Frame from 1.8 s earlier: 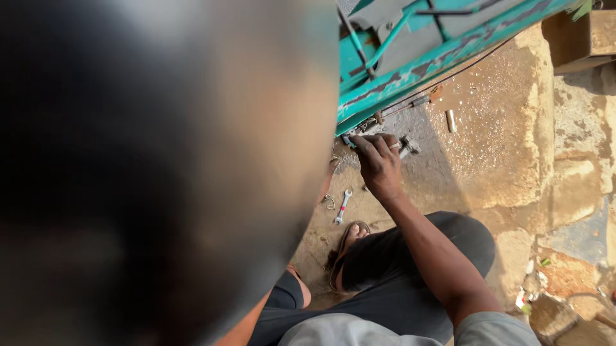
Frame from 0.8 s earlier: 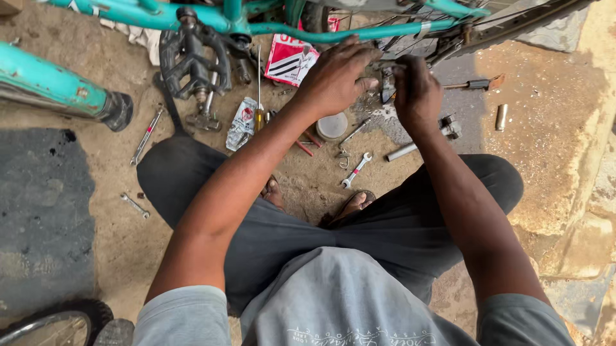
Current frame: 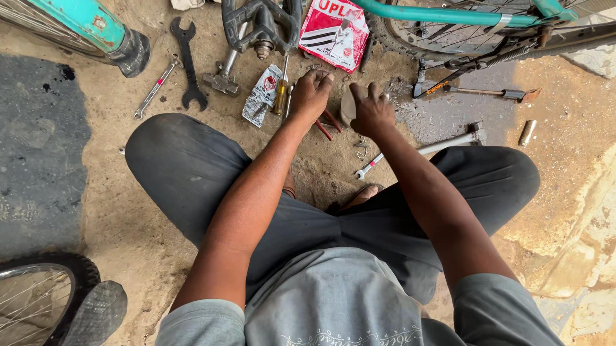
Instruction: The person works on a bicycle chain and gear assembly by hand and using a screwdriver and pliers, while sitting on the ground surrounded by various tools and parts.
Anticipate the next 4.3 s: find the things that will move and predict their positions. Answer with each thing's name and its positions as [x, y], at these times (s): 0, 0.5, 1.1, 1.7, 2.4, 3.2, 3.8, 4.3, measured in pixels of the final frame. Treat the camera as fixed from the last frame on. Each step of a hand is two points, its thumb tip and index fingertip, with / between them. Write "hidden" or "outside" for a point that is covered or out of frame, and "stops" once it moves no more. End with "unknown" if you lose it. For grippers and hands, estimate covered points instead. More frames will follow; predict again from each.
round whitish container lid: [347, 104] [339, 76] [341, 75] [350, 68] [343, 68] [347, 74] [353, 97] [362, 106]
left hand: [333, 75]/[328, 78] [334, 75]/[327, 69] [337, 73]/[332, 67] [344, 68]/[340, 62] [339, 66]/[332, 58] [342, 72]/[336, 66] [350, 96]/[347, 82] [367, 89]/[359, 74]
right hand: [355, 125]/[351, 82] [368, 103]/[365, 99] [359, 113]/[356, 104] [383, 91]/[381, 88] [366, 109]/[367, 112] [357, 115]/[361, 113] [397, 95]/[402, 98] [386, 111]/[389, 110]

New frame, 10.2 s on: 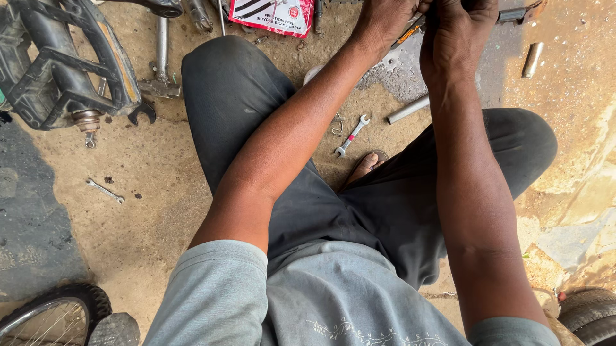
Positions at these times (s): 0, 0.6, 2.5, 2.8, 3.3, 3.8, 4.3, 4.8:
left hand: outside/[415, 8] outside/[416, 4] outside/[414, 15] outside/[416, 16] outside/[412, 25] [427, 2]/[416, 29] [424, 7]/[415, 31] [430, 9]/[422, 28]
right hand: outside outside outside outside outside/[461, 5] outside outside/[460, 1] outside/[452, 5]

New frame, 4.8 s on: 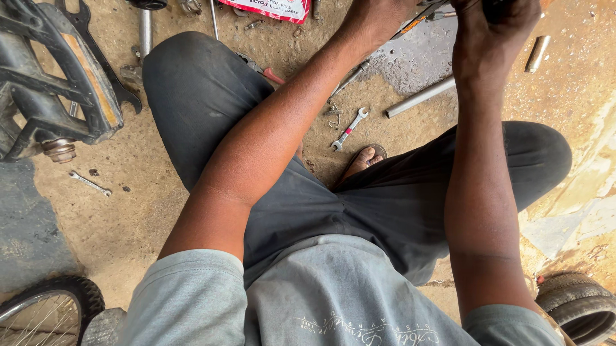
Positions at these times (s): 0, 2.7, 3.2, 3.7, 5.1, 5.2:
right hand: outside outside/[449, 2] unknown

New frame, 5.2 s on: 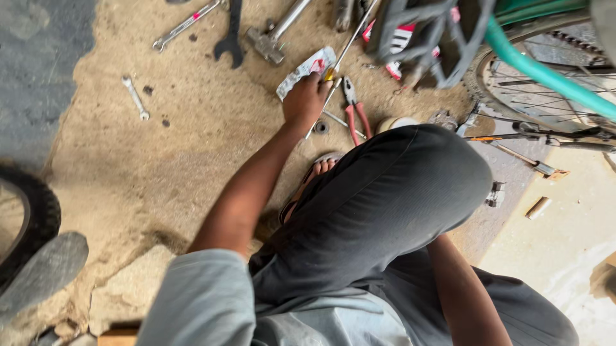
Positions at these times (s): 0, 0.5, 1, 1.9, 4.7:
yellow-handled screwdriver: [335, 67] [301, 108] [360, 238] [505, 201] [429, 242]
left hand: [325, 80]/[317, 81] [326, 97]/[313, 94] outside/[386, 323] [575, 134]/[550, 119] [545, 200]/[563, 175]
right hand: [395, 203]/[397, 192] [437, 186]/[446, 172] outside [502, 260]/[529, 245] [372, 188]/[375, 179]

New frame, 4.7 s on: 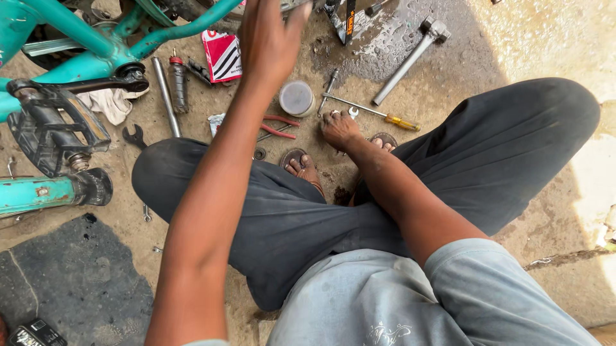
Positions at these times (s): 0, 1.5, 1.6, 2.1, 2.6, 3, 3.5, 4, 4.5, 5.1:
red-handled pliers: [274, 125] [272, 117] [273, 119] [276, 116] [279, 123] [273, 125] [269, 124] [289, 152] stops
thin metal cable: hidden [247, 83] [246, 85] [234, 70] [235, 72] [231, 74] [247, 94] [262, 62] [338, 18] hidden
left hand: [297, 29]/[280, 3] [238, 95]/[234, 96] [238, 97]/[233, 98] [225, 97]/[225, 89] [232, 104]/[228, 96] [233, 98]/[230, 95] [231, 94]/[247, 98] [254, 71]/[276, 83] [322, 30]/[330, 36] outside
right hand: [326, 132]/[325, 123] [286, 135]/[270, 113] [294, 139]/[274, 122] [275, 137]/[280, 128] [280, 144]/[279, 135] [289, 139]/[277, 141] [292, 140]/[282, 153] [299, 111]/[299, 104] outside outside

